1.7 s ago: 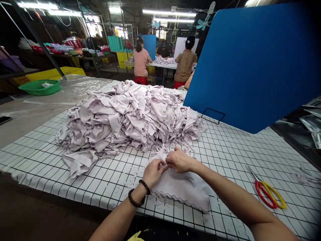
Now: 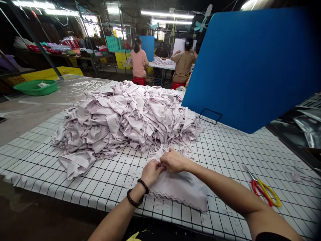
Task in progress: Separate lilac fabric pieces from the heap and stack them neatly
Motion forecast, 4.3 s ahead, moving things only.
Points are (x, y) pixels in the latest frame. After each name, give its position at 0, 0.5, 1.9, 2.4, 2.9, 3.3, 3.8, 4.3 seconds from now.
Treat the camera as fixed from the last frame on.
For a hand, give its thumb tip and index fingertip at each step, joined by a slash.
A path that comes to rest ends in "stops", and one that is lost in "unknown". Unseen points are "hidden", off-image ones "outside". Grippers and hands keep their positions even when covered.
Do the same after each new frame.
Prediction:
lilac scalloped fabric piece: hidden hidden (172, 139) (171, 144) (168, 149) (172, 150) (171, 157) (174, 155)
left hand: (164, 167)/(161, 170) (165, 170)/(160, 164) (157, 138)/(161, 135) (153, 143)/(152, 141) (154, 143)/(150, 146) (150, 155)/(148, 155) (155, 160)/(153, 160) (152, 152)/(149, 150)
right hand: (165, 166)/(165, 166) (166, 156)/(166, 157) (194, 140)/(194, 140) (192, 144)/(194, 143) (187, 153)/(185, 149) (201, 150)/(202, 153) (167, 168)/(172, 158) (200, 158)/(197, 153)

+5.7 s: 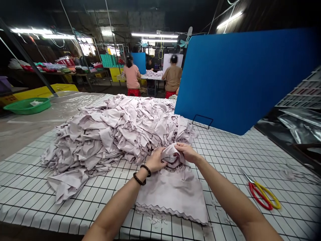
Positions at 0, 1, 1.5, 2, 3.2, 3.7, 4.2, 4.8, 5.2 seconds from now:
lilac scalloped fabric piece: (172, 155) (171, 151) (169, 161) (168, 161) (178, 144) (176, 170) (173, 187) (175, 183) (173, 186)
left hand: (167, 162)/(167, 149) (149, 140)/(153, 142) (156, 153)/(154, 150) (155, 165)/(153, 168) (154, 130)/(157, 128) (147, 162)/(151, 161) (141, 195)/(150, 191) (140, 198)/(148, 194) (140, 198)/(148, 194)
right hand: (175, 145)/(174, 148) (188, 143)/(185, 145) (185, 161)/(187, 160) (189, 157)/(189, 157) (212, 140)/(214, 139) (210, 178)/(212, 181) (209, 209)/(205, 206) (146, 185)/(142, 179) (148, 179)/(149, 177)

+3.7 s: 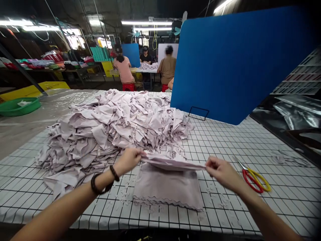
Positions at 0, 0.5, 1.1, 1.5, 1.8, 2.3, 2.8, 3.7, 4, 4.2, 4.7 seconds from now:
lilac scalloped fabric piece: (171, 163) (169, 179) (170, 176) (169, 178) (167, 183) (168, 181) (164, 185) (165, 184) (166, 183) (167, 183) (164, 179)
left hand: (142, 158)/(146, 156) (138, 189)/(146, 185) (137, 192)/(144, 188) (137, 191)/(145, 187) (137, 192)/(144, 188) (138, 192)/(145, 188) (138, 192)/(145, 189) (142, 196)/(147, 194) (141, 199)/(146, 196) (140, 197)/(145, 195) (135, 192)/(142, 190)
right hand: (205, 169)/(206, 172) (203, 197)/(200, 194) (143, 179)/(138, 174) (145, 173)/(145, 171) (143, 170)/(140, 168) (145, 172)/(148, 173) (145, 166)/(147, 162) (147, 164)/(136, 173) (146, 170)/(142, 172) (146, 166)/(144, 165) (183, 200)/(180, 200)

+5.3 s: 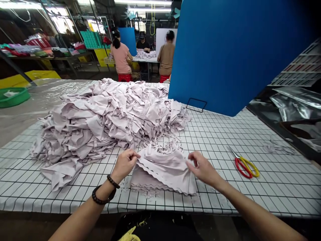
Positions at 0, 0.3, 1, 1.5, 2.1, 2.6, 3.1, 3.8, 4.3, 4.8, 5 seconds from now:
lilac scalloped fabric piece: (168, 168) (167, 166) (168, 141) (168, 140) (164, 167) (166, 169) (160, 169) stops
left hand: (135, 156)/(140, 158) (136, 153)/(140, 151) (147, 129)/(146, 127) (139, 133)/(144, 133) (133, 177)/(140, 172) (144, 162)/(145, 155) (138, 165)/(141, 163) (177, 171)/(182, 163) (177, 171)/(181, 161) (177, 171)/(181, 162) (179, 169)/(181, 162)
right hand: (187, 163)/(188, 160) (171, 190)/(173, 185) (191, 133)/(193, 132) (194, 143)/(196, 144) (197, 185)/(192, 185) (188, 188)/(189, 186) (177, 170)/(178, 156) (178, 143)/(183, 151) (177, 136)/(177, 139) (182, 117)/(180, 119) (181, 122)/(179, 122)

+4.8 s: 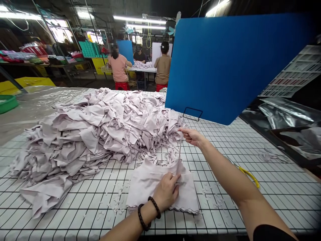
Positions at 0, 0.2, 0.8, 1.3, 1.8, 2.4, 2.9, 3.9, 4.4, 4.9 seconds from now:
left hand: (178, 186)/(182, 176) (180, 185)/(182, 176) (174, 173)/(175, 169) (174, 173)/(177, 173) (174, 174)/(175, 176) (175, 177)/(173, 171) (174, 179)/(173, 176) (173, 179)/(173, 178) (172, 178)/(173, 176) (173, 178)/(172, 179)
right hand: (180, 128)/(178, 130) (181, 134)/(178, 133) (178, 164)/(170, 158) (177, 166)/(170, 161) (181, 161)/(174, 157) (178, 170)/(177, 172) (179, 174)/(179, 176) (179, 177)/(177, 176) (173, 177)/(173, 175) (176, 178)/(175, 178)

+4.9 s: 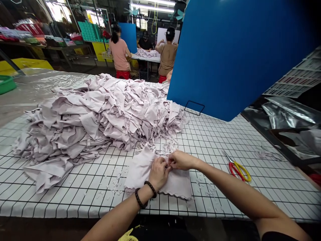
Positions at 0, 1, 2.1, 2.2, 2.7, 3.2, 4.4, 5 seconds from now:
left hand: (170, 167)/(169, 167) (171, 167)/(171, 164) (140, 154)/(151, 153) (143, 154)/(151, 154) (153, 160)/(155, 165) (151, 164)/(150, 160) (152, 162)/(154, 165) (150, 163)/(149, 161)
right hand: (173, 167)/(171, 167) (169, 145)/(167, 144) (149, 148)/(143, 145) (152, 150)/(145, 147) (148, 163)/(143, 160) (154, 160)/(154, 160) (152, 161)/(150, 161) (153, 159)/(153, 160)

